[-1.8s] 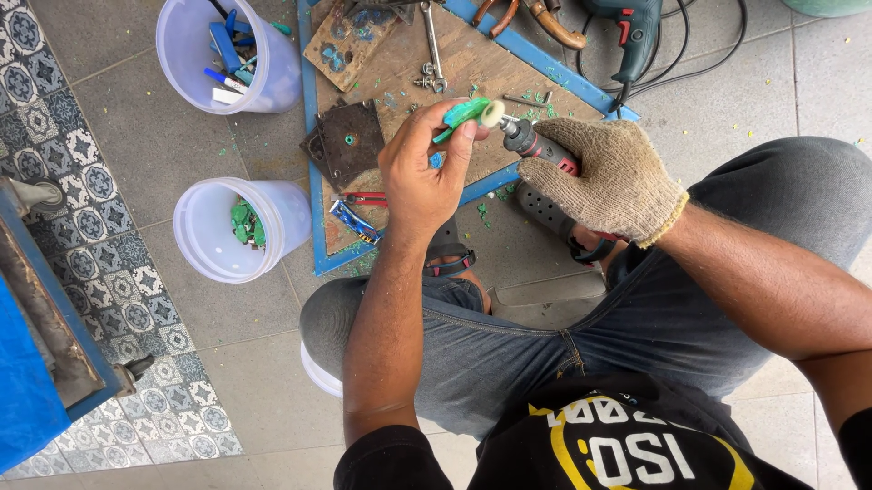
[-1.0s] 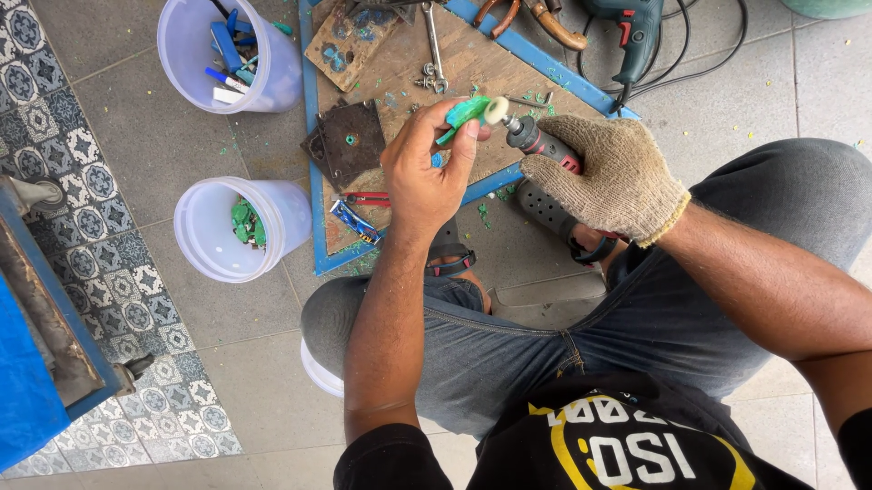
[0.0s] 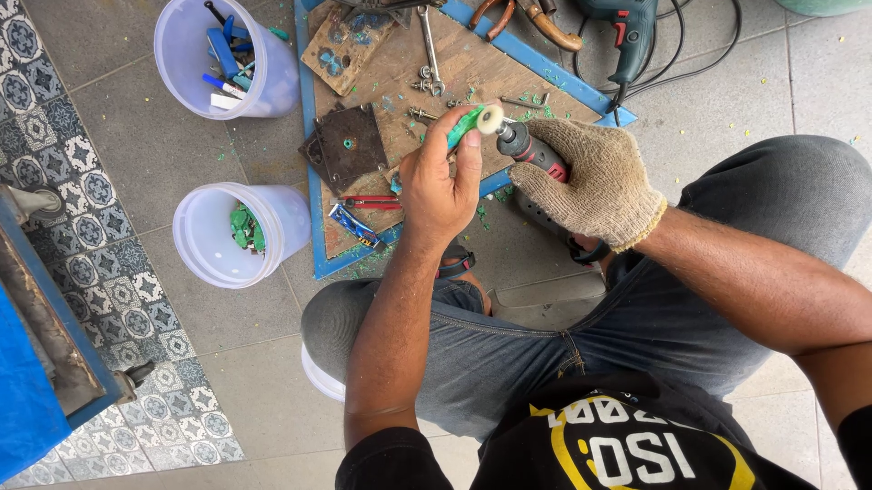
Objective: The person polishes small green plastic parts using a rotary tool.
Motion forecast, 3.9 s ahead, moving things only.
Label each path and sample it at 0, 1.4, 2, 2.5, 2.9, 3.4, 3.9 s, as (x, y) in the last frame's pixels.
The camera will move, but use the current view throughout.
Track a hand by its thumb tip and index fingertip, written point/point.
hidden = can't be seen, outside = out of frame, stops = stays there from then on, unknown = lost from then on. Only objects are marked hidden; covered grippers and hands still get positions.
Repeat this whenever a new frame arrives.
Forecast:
left hand: (475, 135)/(469, 108) (475, 134)/(475, 107) (481, 135)/(479, 106) (471, 131)/(464, 103) (459, 125)/(457, 103) (453, 127)/(456, 106) (447, 120)/(454, 100)

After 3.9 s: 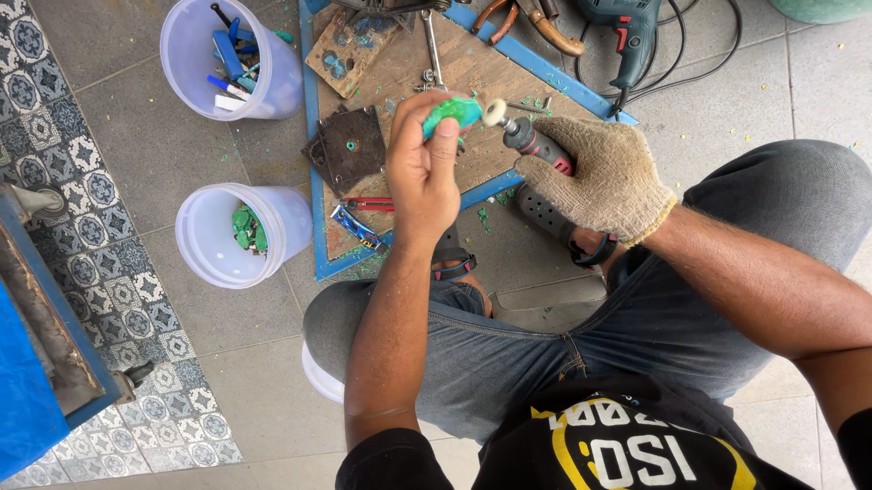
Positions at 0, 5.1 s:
green and blue plastic part: (454, 113) (375, 180)
left hand: (449, 121)/(455, 102) (383, 178)/(372, 166)

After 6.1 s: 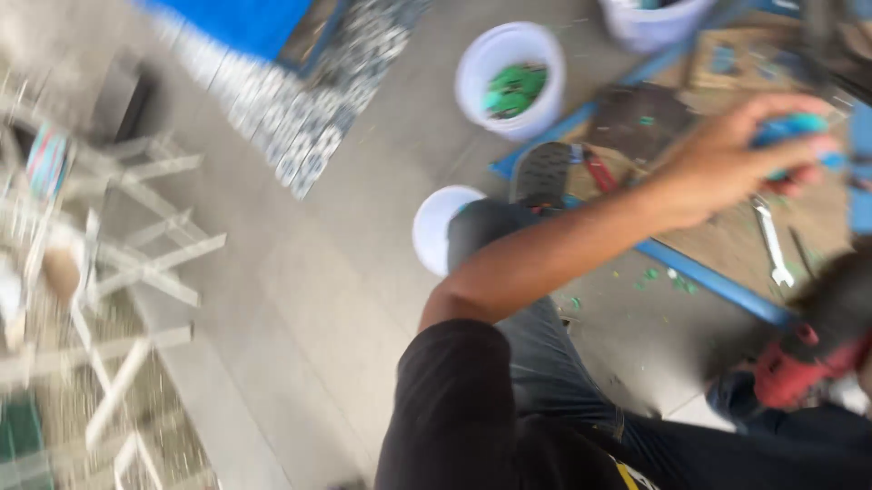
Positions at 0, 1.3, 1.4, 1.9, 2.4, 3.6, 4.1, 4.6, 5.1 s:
green and blue plastic part: (794, 136) (516, 124) stops
grey and red rotary tool: (817, 333) (581, 169) (580, 169) (578, 183) (586, 179) (587, 173) (599, 170) (594, 161) (593, 165)
left hand: (815, 139)/(816, 113) (508, 74)/(527, 97) (510, 72)/(529, 95) (518, 76)/(530, 94) (520, 75)/(535, 95) (514, 72)/(534, 94) (510, 72)/(529, 94) (505, 71)/(530, 95) (503, 69)/(528, 95)
right hand: (741, 153)/(699, 169) (576, 179)/(575, 165) (572, 181)/(571, 157) (562, 196)/(575, 167) (566, 194)/(579, 156) (568, 189)/(581, 147) (573, 189)/(586, 145) (574, 175)/(586, 137) (566, 183)/(580, 143)

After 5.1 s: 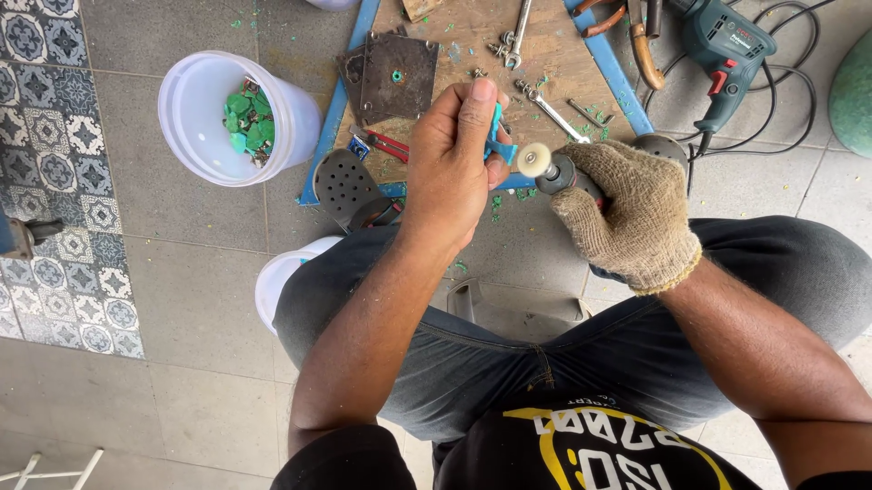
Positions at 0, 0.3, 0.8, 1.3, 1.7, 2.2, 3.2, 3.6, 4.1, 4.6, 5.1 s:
left hand: (479, 86)/(504, 111) (480, 88)/(502, 111) (479, 89)/(500, 106) (487, 88)/(496, 101) (486, 89)/(494, 102) (485, 90)/(488, 98) (480, 94)/(489, 102) (478, 93)/(488, 101) (477, 89)/(501, 108) (476, 89)/(507, 110) (479, 88)/(499, 106)

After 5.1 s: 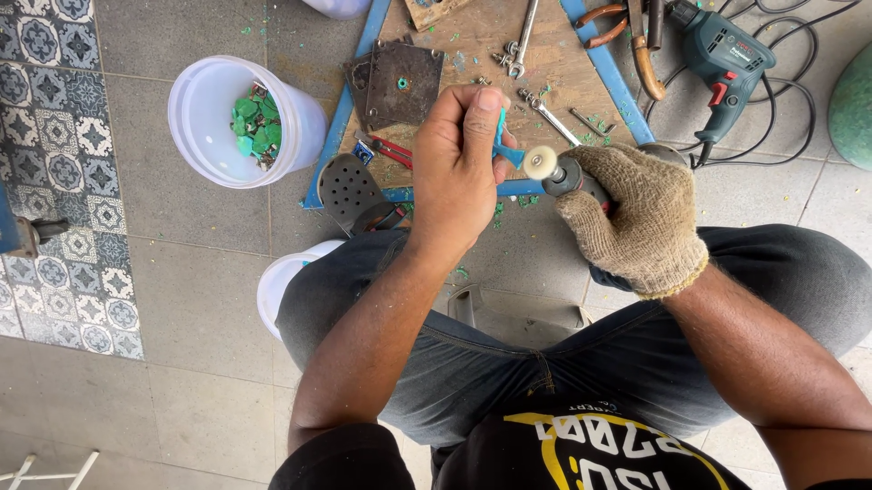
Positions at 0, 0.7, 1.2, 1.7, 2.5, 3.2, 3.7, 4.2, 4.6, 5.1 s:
green and blue plastic part: (501, 142) (499, 142) (499, 142) (500, 143) (498, 140) (482, 130) (483, 130) (491, 139) stops
left hand: (486, 94)/(505, 112) (482, 95)/(502, 112) (486, 96)/(500, 112) (491, 98)/(502, 113) (488, 97)/(494, 106) (510, 103)/(495, 100) (509, 103)/(495, 98) (492, 97)/(489, 97) stops

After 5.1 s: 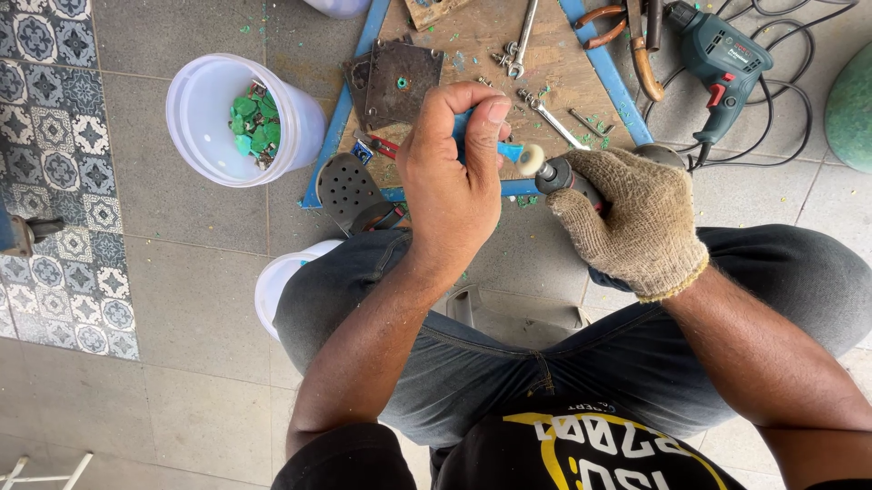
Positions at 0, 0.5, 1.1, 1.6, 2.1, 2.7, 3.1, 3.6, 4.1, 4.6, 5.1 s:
green and blue plastic part: (497, 143) (501, 143) (502, 143) (504, 141) (495, 138) (497, 142) (492, 147) (484, 118) (502, 126) (510, 134) (510, 125)
grey and red rotary tool: (571, 182) (573, 180) (574, 181) (574, 180) (563, 191) (574, 188) (572, 196) (597, 171) (597, 181) (578, 196) (595, 182)
left hand: (500, 105)/(495, 102) (503, 104)/(496, 103) (504, 104)/(495, 102) (506, 102)/(496, 106) (499, 99)/(492, 98) (504, 103)/(496, 102) (486, 103)/(496, 111) (504, 123)/(486, 88) (496, 121)/(504, 82) (498, 128)/(513, 107) (505, 129)/(486, 107)
right hand: (548, 197)/(562, 157) (550, 196)/(565, 158) (550, 195)/(564, 159) (552, 193)/(565, 158) (540, 208)/(558, 164) (544, 211)/(564, 164) (545, 215)/(569, 170) (573, 185)/(592, 149) (575, 197)/(587, 165) (557, 215)/(568, 169) (572, 200)/(589, 155)

